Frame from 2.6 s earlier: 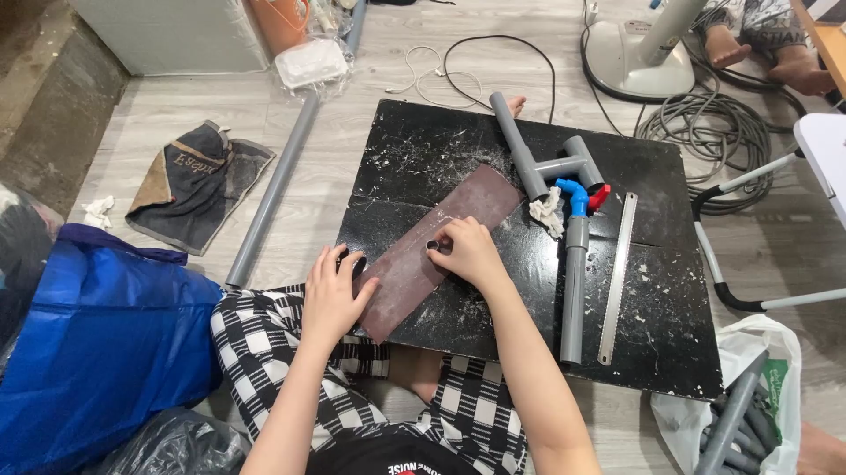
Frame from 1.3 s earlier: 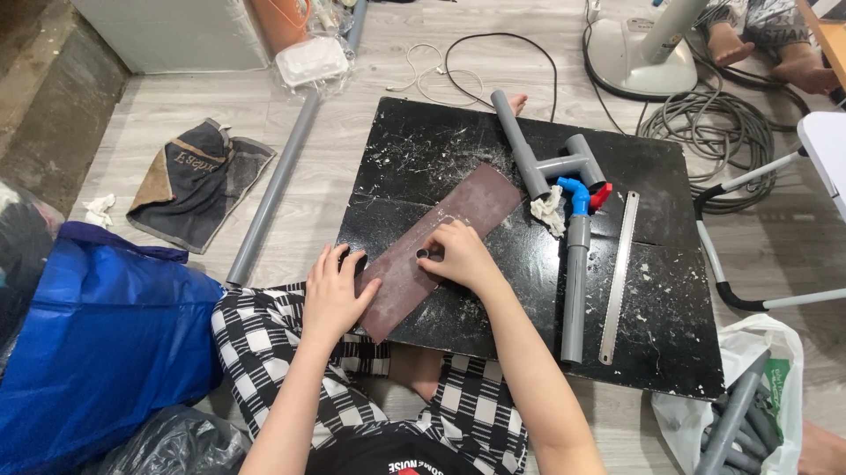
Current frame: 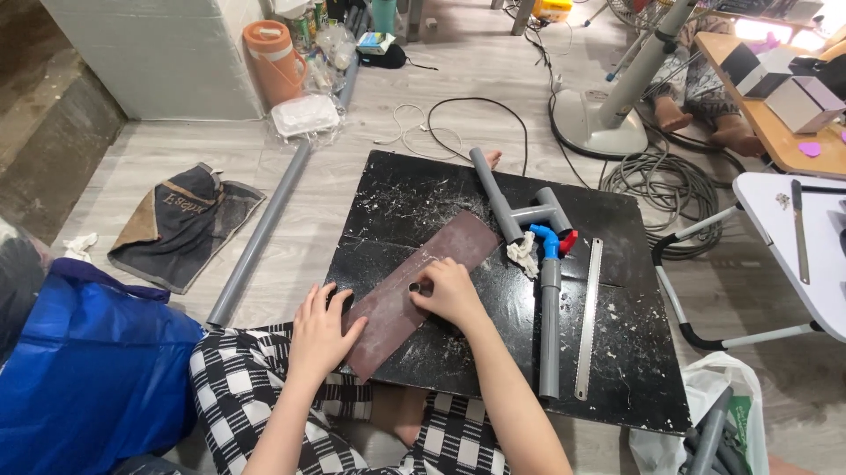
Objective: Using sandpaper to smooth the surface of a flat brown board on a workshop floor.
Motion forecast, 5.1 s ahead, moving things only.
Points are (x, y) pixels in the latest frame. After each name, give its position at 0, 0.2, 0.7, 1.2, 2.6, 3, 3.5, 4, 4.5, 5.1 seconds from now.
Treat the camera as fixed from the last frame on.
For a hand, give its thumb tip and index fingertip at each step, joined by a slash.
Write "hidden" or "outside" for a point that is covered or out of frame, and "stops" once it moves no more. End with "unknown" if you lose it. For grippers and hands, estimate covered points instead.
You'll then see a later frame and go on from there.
small dark gray pipe ring: (423, 286) (409, 298) (429, 280) (424, 283) (406, 298) (412, 295) (427, 280) (429, 280) (410, 295) (437, 271)
left hand: (365, 319)/(349, 293) (366, 317)/(350, 294) (384, 358)/(371, 306) (379, 364)/(370, 308) (371, 328)/(358, 298) (370, 326)/(357, 300) (381, 364)/(370, 309) (381, 365)/(364, 306) (381, 364)/(365, 307) (380, 357)/(365, 305)
right hand: (415, 299)/(421, 285) (401, 307)/(406, 292) (422, 290)/(428, 277) (416, 294)/(423, 281) (399, 308)/(404, 294) (404, 304)/(410, 291) (418, 287)/(423, 277) (420, 287)/(426, 277) (403, 303)/(407, 293) (425, 278)/(433, 268)

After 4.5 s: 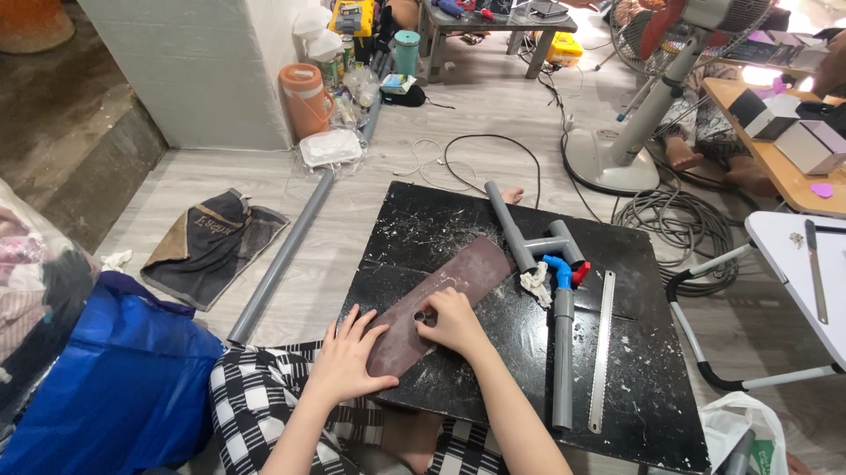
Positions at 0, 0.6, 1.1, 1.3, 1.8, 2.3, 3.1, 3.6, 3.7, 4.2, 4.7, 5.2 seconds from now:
small dark gray pipe ring: (428, 317) (454, 294) (458, 291) (454, 298) (449, 303) (453, 300) (449, 296) (451, 295) (442, 305) (429, 315) (420, 321) (438, 311)
right hand: (421, 325)/(425, 314) (443, 301)/(450, 291) (448, 295)/(454, 286) (440, 305)/(449, 296) (436, 308)/(447, 302) (441, 305)/(452, 296) (439, 296)/(448, 288) (443, 298)/(451, 289) (431, 311)/(440, 304) (418, 324)/(426, 315) (410, 329)/(415, 319) (427, 318)/(434, 310)

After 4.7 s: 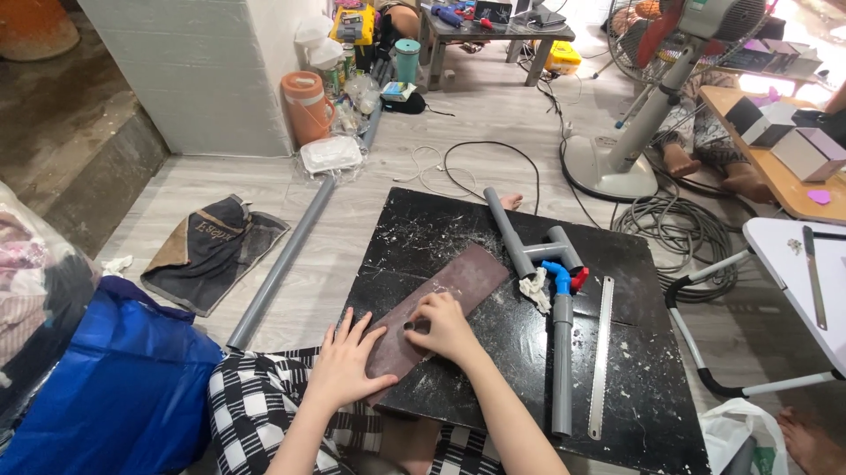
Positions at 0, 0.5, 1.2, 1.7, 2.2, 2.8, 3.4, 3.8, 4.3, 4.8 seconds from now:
small dark gray pipe ring: (419, 326) (437, 316) (441, 303) (422, 326) (430, 310) (425, 315) (417, 323) (406, 340) (409, 330) (410, 328)
right hand: (409, 335)/(414, 325) (426, 323)/(433, 315) (432, 309)/(440, 301) (415, 336)/(420, 327) (423, 315)/(429, 308) (418, 322)/(422, 315) (410, 329)/(414, 320) (399, 348)/(405, 338) (403, 337)/(407, 326) (403, 336)/(408, 326)

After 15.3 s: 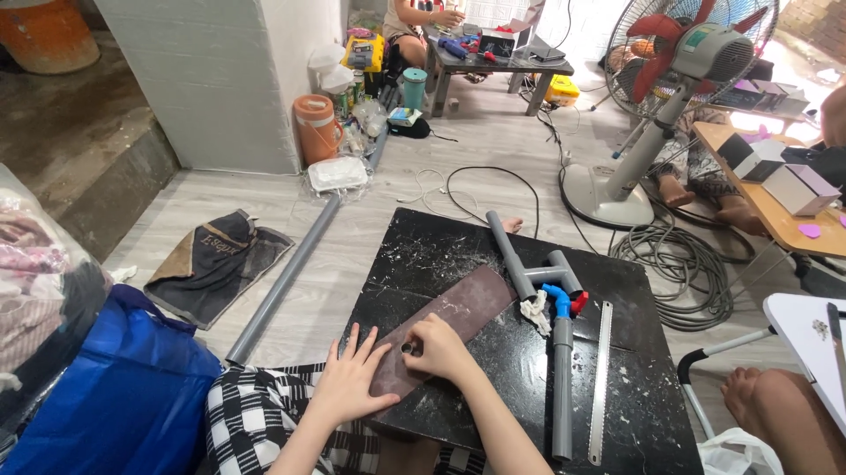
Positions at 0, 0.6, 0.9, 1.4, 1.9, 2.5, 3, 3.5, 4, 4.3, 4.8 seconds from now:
small dark gray pipe ring: (414, 348) (411, 352) (412, 351) (401, 364) (400, 366) (430, 334) (418, 351) (417, 347) (410, 356) stops
right hand: (409, 356)/(412, 345) (405, 361)/(407, 348) (406, 360)/(408, 348) (396, 374)/(398, 362) (396, 376)/(396, 364) (424, 344)/(429, 335) (413, 361)/(419, 351) (413, 356)/(417, 345) (405, 366)/(407, 354) stops

